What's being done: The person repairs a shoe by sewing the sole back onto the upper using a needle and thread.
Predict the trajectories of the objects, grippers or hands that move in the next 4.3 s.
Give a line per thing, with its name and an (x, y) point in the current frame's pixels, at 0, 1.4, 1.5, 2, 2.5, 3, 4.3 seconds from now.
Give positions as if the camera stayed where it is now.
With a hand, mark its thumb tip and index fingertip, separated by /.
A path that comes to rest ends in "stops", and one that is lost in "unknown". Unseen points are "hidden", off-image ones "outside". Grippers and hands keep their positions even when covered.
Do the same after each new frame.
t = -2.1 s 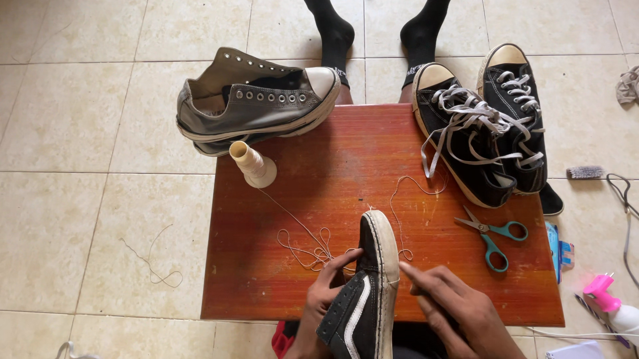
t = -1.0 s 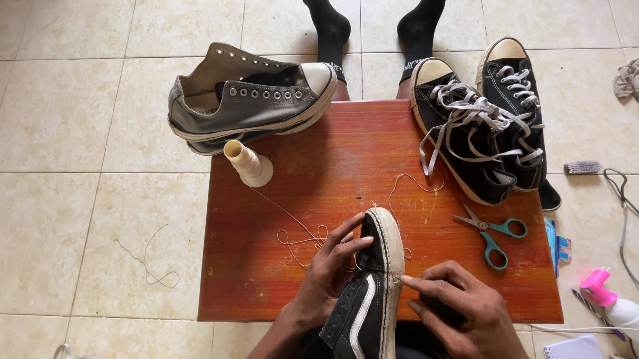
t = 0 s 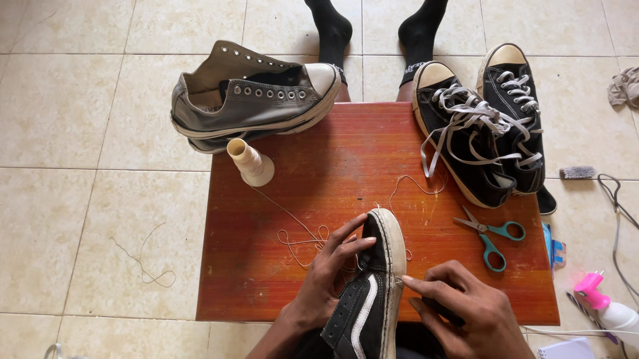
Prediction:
black-handled sewing awl: (439, 308) (439, 303) (439, 302) (438, 304) (432, 302) hidden (410, 294)
left hand: (379, 293)/(375, 243) (381, 313)/(390, 244) (380, 313)/(390, 244) (378, 313)/(390, 245) (382, 308)/(391, 245) (383, 294)/(391, 244) (384, 301)/(388, 251)
right hand: (419, 305)/(404, 282) (421, 298)/(420, 300) (423, 299)/(418, 298) (419, 300)/(422, 301) (418, 297)/(424, 299) (411, 292)/(411, 282) (397, 299)/(399, 283)

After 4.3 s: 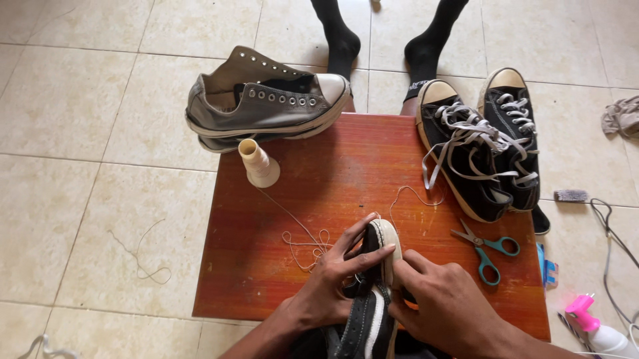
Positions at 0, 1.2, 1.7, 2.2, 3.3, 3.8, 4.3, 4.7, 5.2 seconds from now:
black sneaker with white side stripe: (374, 297) (396, 296) (394, 297) (386, 292) (382, 288) stops
black-handled sewing awl: (409, 296) (450, 306) (449, 309) (440, 306) (433, 300) (426, 300) (430, 297) (433, 294) (437, 291)
white sewing thread: (316, 246) (316, 246) (339, 265) (332, 264) (338, 264) (337, 264) (332, 262) stops
left hand: (386, 299)/(392, 251) (380, 345)/(379, 346) (372, 353)/(360, 353) (388, 294)/(382, 305) (386, 298)/(386, 292) (375, 302)/(381, 284) (369, 299)/(374, 283) (371, 295)/(380, 282) (375, 298)/(380, 292)
right hand: (396, 300)/(399, 285) (426, 295)/(435, 305) (422, 297)/(433, 307) (414, 292)/(420, 302) (414, 303)/(428, 300) (413, 297)/(422, 294) (420, 297)/(419, 295) (431, 287)/(428, 293) (412, 285)/(457, 289)

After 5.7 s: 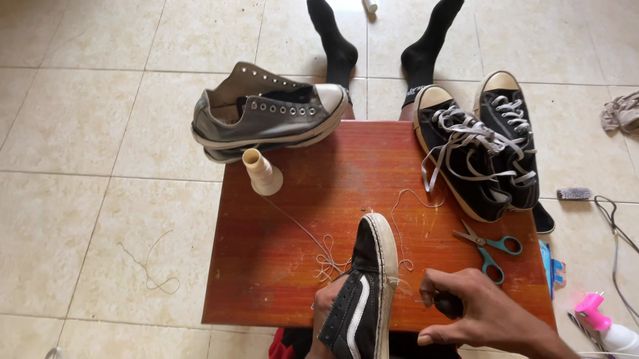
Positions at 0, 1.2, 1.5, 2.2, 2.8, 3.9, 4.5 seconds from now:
black sneaker with white side stripe: (365, 291) (372, 293) (364, 293) (361, 291) (364, 291) (375, 300) (375, 300)
black-handled sewing awl: (446, 303) (477, 309) (438, 290) (426, 299) (433, 293) (472, 263) (466, 256)
white sewing thread: (330, 264) (332, 265) (331, 263) (333, 263) (329, 263) (326, 266) (356, 235)
left hand: (363, 295)/(349, 310) (362, 299)/(342, 309) (368, 291)/(347, 309) (370, 297)/(352, 312) (356, 300)/(336, 317) (424, 291)/(419, 290) (387, 254)/(390, 256)
right hand: (414, 341)/(437, 310) (445, 288)/(435, 294) (409, 287)/(405, 273) (403, 291)/(399, 273) (405, 291)/(410, 296) (432, 257)/(443, 264) (426, 245)/(418, 232)

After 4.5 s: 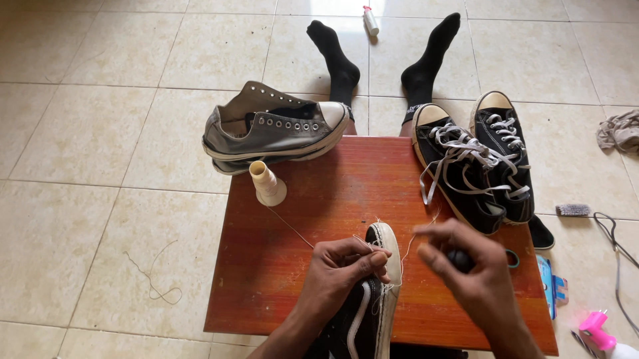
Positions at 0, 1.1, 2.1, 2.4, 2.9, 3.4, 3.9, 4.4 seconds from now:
black-handled sewing awl: (458, 259) (483, 251) (462, 251) (434, 290) (425, 288) (424, 292) (429, 300) (425, 307)
white sewing thread: (355, 239) (390, 255) (368, 231) (358, 219) (391, 274) (334, 265) stops
left hand: (385, 257)/(388, 261) (402, 267)/(396, 267) (377, 242)/(377, 250) (376, 227)/(375, 232) (395, 227)/(366, 197) (354, 311)/(348, 308) (370, 305)/(374, 293) (374, 308)/(365, 312)
right hand: (420, 250)/(414, 237) (460, 232)/(442, 234) (430, 231)/(435, 219) (397, 276)/(397, 274) (392, 281)/(394, 288) (427, 264)/(414, 266) (432, 278)/(414, 277) (421, 283)/(408, 283)

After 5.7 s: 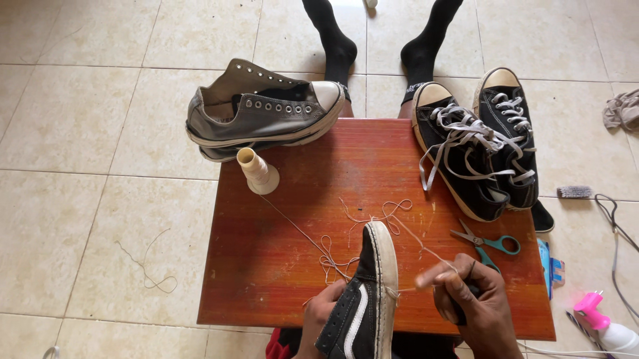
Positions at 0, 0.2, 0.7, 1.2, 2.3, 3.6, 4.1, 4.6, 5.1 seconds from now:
black sneaker with white side stripe: (366, 297) (369, 298) (374, 296) (396, 297) (386, 296) (395, 294) (395, 298) (381, 293) (374, 295)
black-handled sewing awl: (465, 295) (469, 293) (481, 286) (469, 295) (492, 304) (482, 306) (488, 308) (476, 308) (466, 299)
white sewing thread: (329, 262) (330, 262) (331, 263) (327, 281) (337, 277) (319, 272) (298, 269) stops
left hand: (348, 308)/(337, 321) (347, 307)/(326, 323) (342, 307)/(314, 330) outside/(290, 358) (328, 275)/(331, 279) (303, 241)/(287, 231) (383, 280)/(383, 278) (372, 294)/(352, 308) (368, 294)/(353, 302)
right hand: (450, 273)/(448, 292) (441, 273)/(460, 290) (456, 266)/(462, 282) (440, 280)/(444, 294) (465, 285)/(467, 299) (455, 291)/(449, 300) (462, 294)/(452, 300) (448, 292)/(459, 308) (437, 280)/(442, 293)

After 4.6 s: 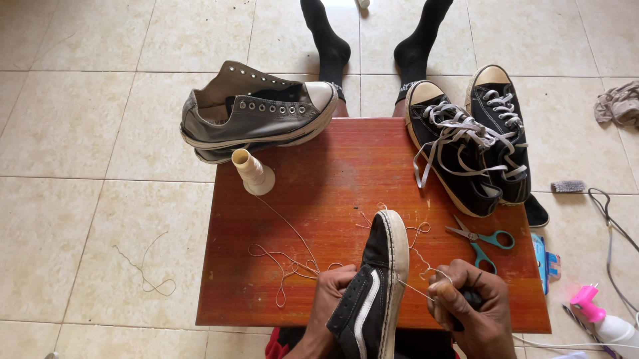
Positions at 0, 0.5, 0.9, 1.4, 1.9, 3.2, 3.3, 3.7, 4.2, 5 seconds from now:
black sneaker with white side stripe: (376, 289) (370, 292) (369, 289) (373, 289) (373, 288) (358, 296) stops
black-handled sewing awl: (468, 300) (458, 292) (459, 274) (431, 282) (430, 284) (423, 303) (423, 302) (423, 303) (423, 305) (417, 303)
left hand: (367, 291)/(348, 305) (364, 291)/(349, 299) (366, 290)/(347, 297) (361, 287)/(341, 299) (367, 286)/(352, 254) (361, 290)/(355, 259) (362, 289)/(360, 267) (361, 294)/(359, 267) (357, 299)/(343, 319) (351, 304)/(339, 326)
right hand: (440, 285)/(452, 301) (430, 275)/(436, 287) (428, 256)/(420, 261) (396, 276)/(406, 224) (402, 276)/(403, 224) (403, 302)/(392, 287) (400, 300)/(390, 286) (399, 300)/(391, 287) (399, 299)/(394, 290) (402, 295)/(408, 300)

